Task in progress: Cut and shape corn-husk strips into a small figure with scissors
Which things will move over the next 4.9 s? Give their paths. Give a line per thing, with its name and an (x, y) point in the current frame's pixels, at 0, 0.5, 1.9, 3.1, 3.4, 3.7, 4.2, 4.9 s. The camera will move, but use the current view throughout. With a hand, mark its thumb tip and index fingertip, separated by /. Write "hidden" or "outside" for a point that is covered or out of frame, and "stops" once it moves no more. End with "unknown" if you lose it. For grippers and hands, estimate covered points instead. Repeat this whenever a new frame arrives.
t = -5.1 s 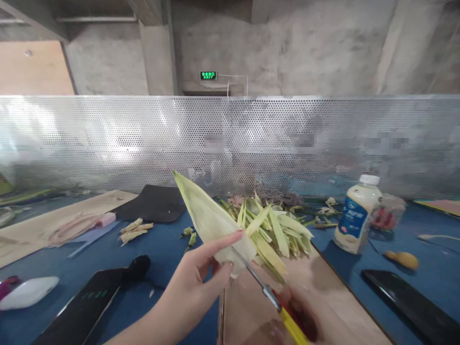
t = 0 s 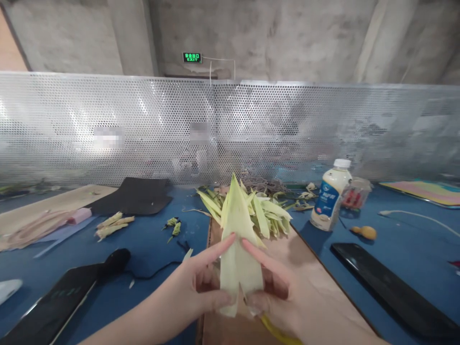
pale green corn husk: (239, 249) (238, 244) (286, 199) (247, 257) (246, 256) (246, 255) (242, 253) (243, 262)
narrow corn husk strip: hidden hidden (156, 191) (231, 239) (232, 241) (230, 240) (230, 231) hidden
left hand: (237, 298)/(233, 237) (232, 298)/(232, 236) (159, 206)/(164, 184) (245, 314)/(231, 243) (242, 283)/(241, 240) (243, 285)/(237, 238) (243, 292)/(235, 233) (243, 294)/(243, 242)
right hand: (251, 296)/(241, 241) (255, 296)/(241, 239) (310, 219)/(286, 199) (249, 291)/(251, 240) (246, 293)/(248, 240) (244, 292)/(245, 239) (243, 297)/(241, 240) (247, 297)/(244, 238)

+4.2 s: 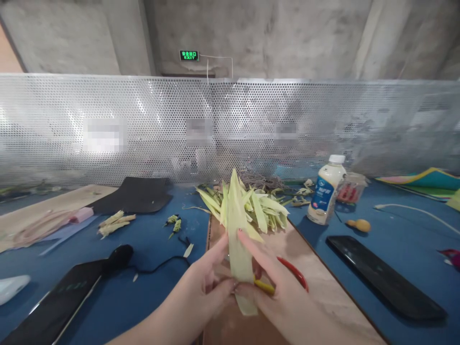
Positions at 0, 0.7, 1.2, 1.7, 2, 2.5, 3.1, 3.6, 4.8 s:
pale green corn husk: (239, 245) (240, 253) (246, 267) (251, 275) (252, 277) (254, 278) (257, 279) (255, 282) (203, 210)
left hand: (240, 280)/(232, 227) (240, 282)/(240, 235) (244, 301)/(253, 258) (245, 316)/(256, 271) (247, 318)/(260, 277) (250, 327)/(265, 282) (253, 336)/(264, 275) (252, 339)/(265, 283) (211, 243)/(202, 201)
right hand: (240, 285)/(239, 234) (244, 284)/(241, 231) (256, 249)/(243, 234) (267, 233)/(265, 204) (272, 225)/(267, 224) (270, 225)/(269, 227) (276, 221)/(275, 224) (272, 222)/(272, 222) (269, 290)/(269, 272)

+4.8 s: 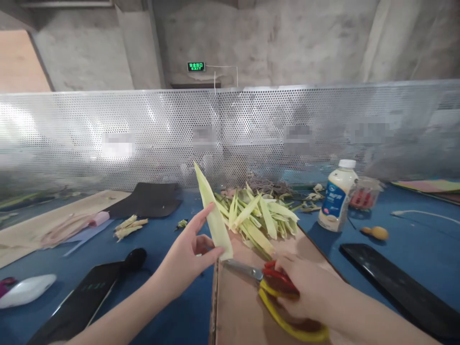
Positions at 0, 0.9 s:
red and yellow scissors: (275, 287) (267, 259)
pale green corn husk: (214, 216) (235, 232)
left hand: (223, 248)/(213, 206) (250, 277)/(233, 226)
right hand: (281, 299)/(280, 280) (250, 274)/(257, 248)

